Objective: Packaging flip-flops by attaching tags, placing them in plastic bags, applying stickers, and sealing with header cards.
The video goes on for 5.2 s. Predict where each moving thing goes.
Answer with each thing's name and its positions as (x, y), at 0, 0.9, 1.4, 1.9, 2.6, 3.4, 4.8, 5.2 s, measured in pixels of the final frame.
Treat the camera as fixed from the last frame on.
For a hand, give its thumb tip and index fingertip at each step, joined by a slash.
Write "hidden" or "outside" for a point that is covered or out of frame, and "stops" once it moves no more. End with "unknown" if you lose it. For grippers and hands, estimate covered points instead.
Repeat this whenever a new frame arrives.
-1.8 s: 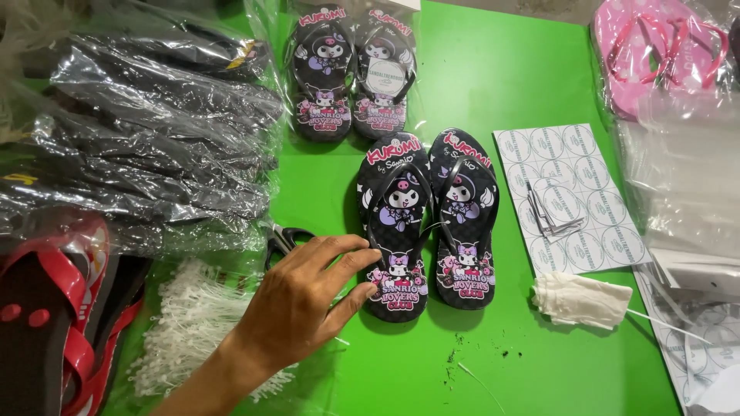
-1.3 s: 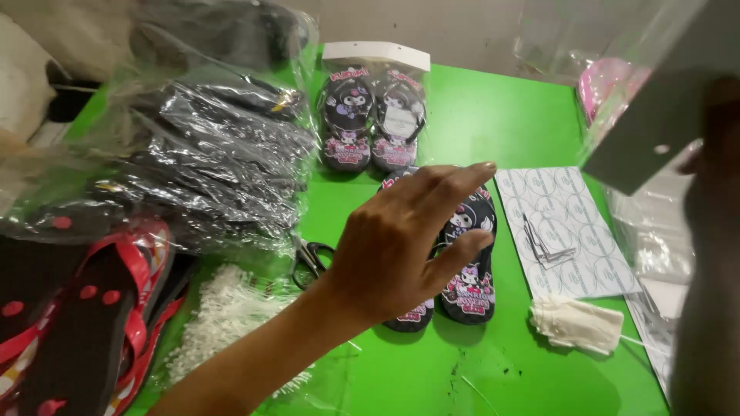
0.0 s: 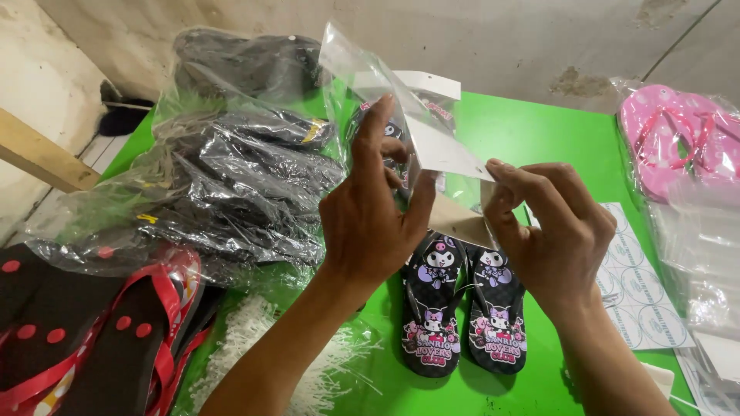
pair of black Kuromi flip-flops: (462, 295) (462, 295) (462, 295) (462, 295) (462, 295) (463, 291) (549, 309) (545, 285)
clear plastic bag with white header: (399, 127) (497, 197) (479, 175) (470, 191) (462, 170) (446, 153) (450, 163) (452, 165)
left hand: (430, 170)/(381, 109) (517, 259)/(504, 280) (507, 270)/(515, 261) (504, 234)/(508, 234) (493, 222)/(489, 211) (437, 176)/(457, 163) (459, 202)/(469, 186) (463, 219)/(474, 197)
right hand: (507, 178)/(494, 168) (440, 188)/(456, 139) (387, 187)/(432, 101) (389, 189)/(403, 147) (422, 216)/(408, 170) (495, 268)/(453, 249) (558, 318)/(577, 295) (545, 290)/(562, 272)

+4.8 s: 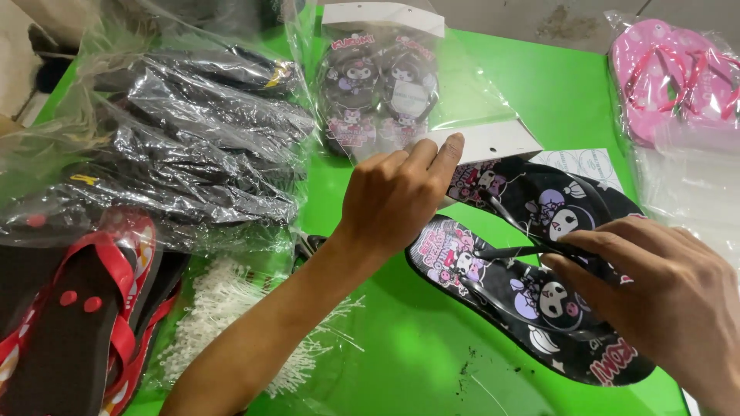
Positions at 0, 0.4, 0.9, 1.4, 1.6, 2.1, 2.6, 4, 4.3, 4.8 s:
pair of black Kuromi flip-flops: (538, 260) (535, 236) (468, 208) (463, 206) (470, 204) (449, 179) (441, 174) (427, 143) (419, 144) (412, 147)
clear plastic bag with white header: (434, 104) (436, 107) (411, 121) (404, 128) (410, 125) (418, 138) (419, 141) (427, 147) (425, 149) (420, 151)
left hand: (444, 149)/(455, 130) (448, 169)/(460, 143) (457, 192)/(464, 172) (452, 188)/(451, 192) (459, 185)/(463, 183) (479, 224)/(472, 208) (475, 196)/(484, 179) (515, 228)/(518, 237) (501, 220)/(521, 204) (507, 215)/(498, 232)
right hand: (545, 268)/(566, 245) (532, 241)/(551, 221) (471, 215)/(480, 206) (464, 305)/(483, 253) (473, 289)/(487, 244) (452, 278)/(473, 239) (507, 243)/(524, 226) (497, 232)/(500, 239) (491, 222)/(487, 222) (493, 238)/(497, 251)

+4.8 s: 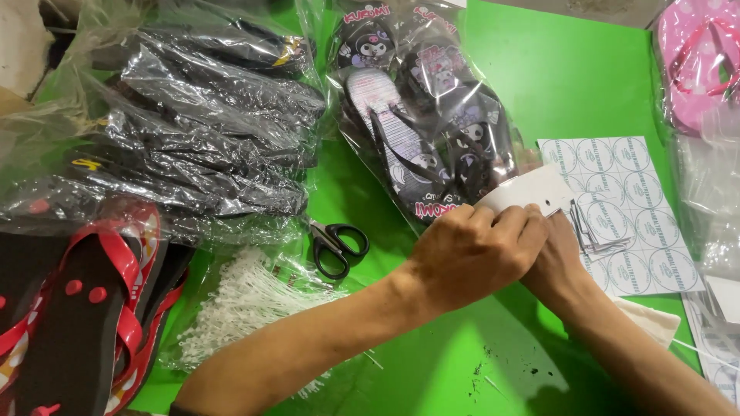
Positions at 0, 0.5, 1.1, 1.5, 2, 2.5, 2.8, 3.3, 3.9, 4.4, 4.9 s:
pair of black Kuromi flip-flops: (428, 133) (429, 133) (426, 139) (454, 136) (448, 146) (448, 145) (431, 171) stops
clear plastic bag with white header: (437, 139) (441, 141) (436, 151) (460, 151) (458, 167) (463, 165) (450, 190) (447, 192) (446, 191) stops
left hand: (532, 212)/(520, 231) (510, 242)/(495, 205) (497, 239)/(512, 219) (526, 268)/(523, 267) (429, 216)/(422, 176) (435, 231)/(444, 195) (438, 243)/(437, 222) (433, 227)/(428, 230) (430, 244)/(429, 232) (540, 340)/(506, 255) (547, 251)/(539, 232)
right hand: (510, 230)/(514, 244) (496, 241)/(512, 250) (432, 211)/(411, 177) (452, 212)/(432, 186) (493, 218)/(478, 192) (493, 235)/(481, 203) (480, 251)/(467, 219) (491, 246)/(474, 215) (492, 241)/(465, 215) (462, 252)/(448, 226) (464, 237)/(451, 220)

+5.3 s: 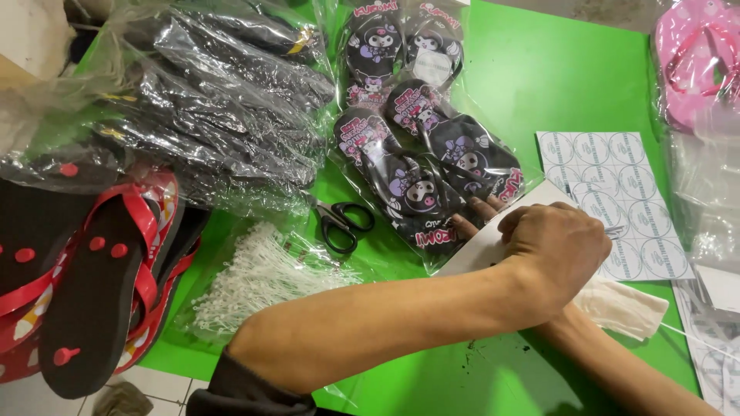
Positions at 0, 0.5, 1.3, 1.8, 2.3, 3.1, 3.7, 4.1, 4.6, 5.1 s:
pair of black Kuromi flip-flops: (428, 164) (438, 163) (442, 163) (441, 156) stops
clear plastic bag with white header: (439, 176) (448, 172) (455, 185) (453, 177) stops
left hand: (564, 235)/(556, 239) (580, 245)/(582, 252) (432, 237)/(431, 180) (469, 310)/(483, 239) (467, 318)/(479, 249) (456, 327)/(476, 260) (463, 309)/(475, 261) (465, 305)/(473, 260) (458, 292)/(464, 268) (462, 287)/(452, 248)
right hand: (467, 235)/(454, 220) (474, 231)/(461, 219) (482, 299)/(475, 243) (607, 247)/(620, 207) (518, 298)/(513, 238) (594, 245)/(595, 213) (644, 272)/(639, 243) (615, 332)/(603, 302) (637, 279)/(632, 255) (523, 281)/(506, 225)

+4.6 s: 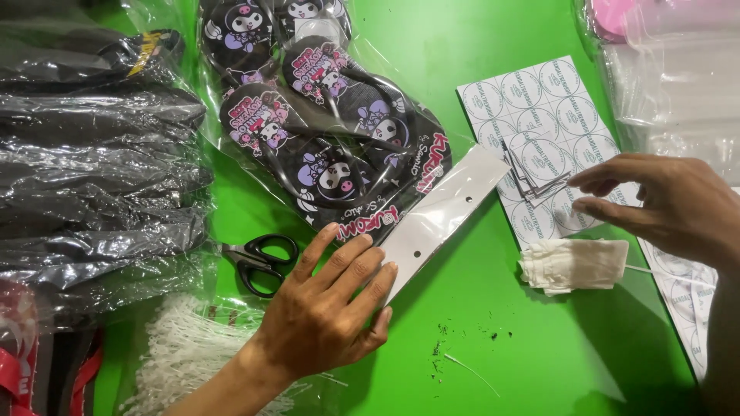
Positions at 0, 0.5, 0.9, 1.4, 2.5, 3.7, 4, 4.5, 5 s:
small white sticker with round logo: (540, 159) (540, 159) (540, 159) (540, 159) (551, 155) (489, 213) (455, 213) (454, 214) (452, 245)
left hand: (388, 304)/(390, 272) (390, 298)/(370, 255) (358, 283)/(334, 234) (247, 302)/(254, 276) (258, 358)/(249, 330) (452, 258)/(439, 219) (420, 238)/(418, 249) (410, 239)/(412, 252) (403, 236)/(400, 250)
right hand: (587, 212)/(578, 185) (466, 257)/(431, 204) (447, 249)/(415, 226) (413, 300)/(386, 272) (553, 172)/(538, 132) (506, 203)/(493, 181) (485, 228)/(479, 205) (493, 220)/(480, 218) (477, 247)/(463, 232)

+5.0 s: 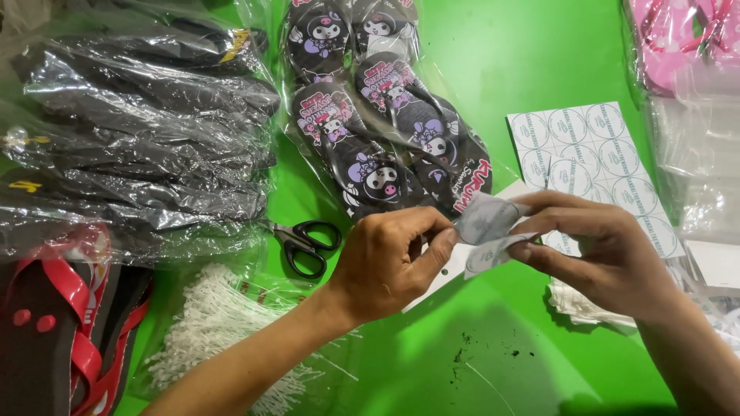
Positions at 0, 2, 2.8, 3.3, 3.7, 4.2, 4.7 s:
clear plastic bag with white header: (405, 162) (396, 155) stops
small white sticker with round logo: (497, 251) (350, 175) (358, 164) (348, 168) (344, 167) (334, 167) (332, 171)
left hand: (453, 235)/(446, 249) (478, 241)/(464, 247) (470, 241)/(467, 256) (475, 243)/(470, 257) (477, 242)/(473, 254) (474, 243)/(472, 255) (468, 241)/(463, 263)
right hand: (518, 258)/(505, 242) (396, 192)/(385, 161) (387, 181)/(383, 172) (391, 177)/(372, 177) (393, 180)/(372, 171) (384, 184)/(364, 172) (378, 192)/(362, 180)

